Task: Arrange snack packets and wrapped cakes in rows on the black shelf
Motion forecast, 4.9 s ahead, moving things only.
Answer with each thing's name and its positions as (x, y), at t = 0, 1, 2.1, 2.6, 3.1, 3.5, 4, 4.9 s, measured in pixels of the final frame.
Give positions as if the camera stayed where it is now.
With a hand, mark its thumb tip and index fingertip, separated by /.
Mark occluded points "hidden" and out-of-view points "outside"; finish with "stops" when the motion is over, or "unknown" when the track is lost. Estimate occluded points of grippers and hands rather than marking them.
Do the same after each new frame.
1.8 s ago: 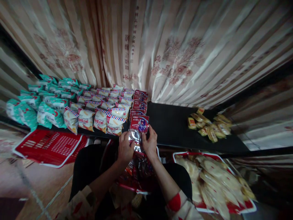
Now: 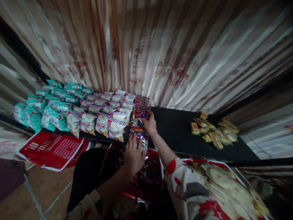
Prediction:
red and silver foil snack packet: hidden hidden hidden (129, 173) (128, 174) (131, 189) (146, 177) (151, 161)
left hand: (144, 152)/(141, 139) (145, 152)/(142, 140) (121, 189)/(122, 187) (123, 179)/(122, 175) (124, 171)/(126, 174) (130, 180)/(132, 179) (123, 175)/(119, 159) (140, 162)/(141, 165)
right hand: (143, 118)/(149, 111) (133, 125)/(136, 117) (123, 190)/(122, 191) (124, 185)/(121, 184) unknown

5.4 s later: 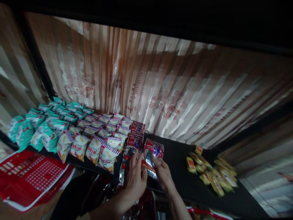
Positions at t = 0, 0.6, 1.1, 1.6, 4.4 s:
red and silver foil snack packet: (152, 157) (141, 132) (137, 130) stops
left hand: (142, 170)/(142, 155) (143, 149)/(144, 138) (141, 142)/(140, 134) (141, 140)/(139, 132) outside
right hand: (153, 156)/(151, 158) (144, 131)/(143, 132) (141, 129)/(141, 128) (141, 129)/(140, 128) outside

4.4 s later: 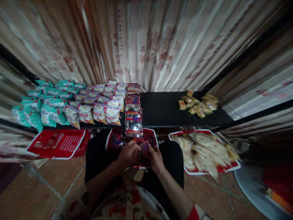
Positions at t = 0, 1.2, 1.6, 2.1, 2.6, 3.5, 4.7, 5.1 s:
red and silver foil snack packet: (144, 150) (163, 140) (160, 116) (141, 92) (136, 89) (134, 88) stops
right hand: (150, 145)/(152, 144) (166, 138)/(161, 136) (162, 117)/(161, 118) (142, 91)/(144, 92) (138, 88)/(139, 88) (136, 84)/(135, 85) (128, 90)/(128, 86) (127, 89)/(129, 86)

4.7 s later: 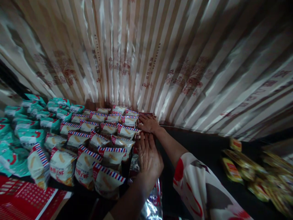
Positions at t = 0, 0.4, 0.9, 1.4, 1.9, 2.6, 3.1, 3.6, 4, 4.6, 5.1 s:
red and silver foil snack packet: hidden hidden hidden hidden (143, 160) (141, 159) (139, 156) (139, 154) (140, 154) (144, 152) (143, 153)
red and silver foil snack packet: hidden hidden hidden hidden (142, 206) (139, 213) (138, 213) (137, 208) (138, 203) (141, 206) (145, 211)
left hand: (154, 150)/(150, 135) (156, 154)/(150, 139) (157, 154)/(151, 139) (158, 155)/(152, 139) outside/(156, 200) outside/(138, 198) outside/(141, 190) (144, 210)/(143, 185) (144, 199)/(141, 176) (152, 197)/(150, 175) (146, 219)/(143, 192)
right hand: (137, 125)/(138, 118) (136, 124)/(139, 117) (137, 122)/(139, 116) (142, 121)/(140, 118) (163, 142)/(157, 136) (160, 214)/(152, 195) (158, 191)/(151, 176) (158, 180)/(153, 168) (154, 173)/(154, 163) (161, 165)/(157, 156) (160, 166)/(158, 156)

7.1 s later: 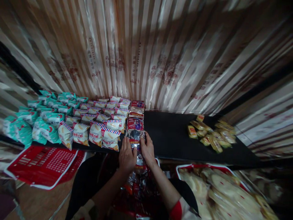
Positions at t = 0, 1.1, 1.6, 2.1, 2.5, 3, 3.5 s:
red and silver foil snack packet: hidden hidden (140, 192) (146, 194) (169, 207) outside (157, 154)
left hand: (134, 148)/(129, 138) (122, 187)/(123, 177) (129, 200)/(131, 198) (136, 204)/(140, 185) (152, 218)/(156, 191) outside/(172, 210) (147, 166)/(146, 165)
right hand: (142, 137)/(145, 132) (130, 186)/(128, 180) (146, 182)/(145, 178) (150, 181)/(148, 178) (168, 191)/(161, 184) (180, 202)/(176, 202) (180, 155)/(158, 153)

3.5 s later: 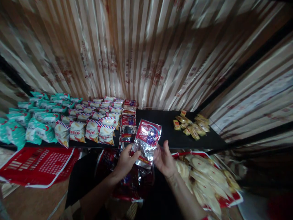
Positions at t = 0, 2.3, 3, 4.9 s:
red and silver foil snack packet: (146, 142) (130, 108) (128, 109) (129, 110)
left hand: (139, 152)/(137, 152) (130, 128)/(127, 121) (131, 131)/(130, 123) (125, 170)/(126, 172)
right hand: (163, 139)/(147, 141) (125, 111)/(128, 106) (128, 112)/(129, 110) (129, 179)/(124, 173)

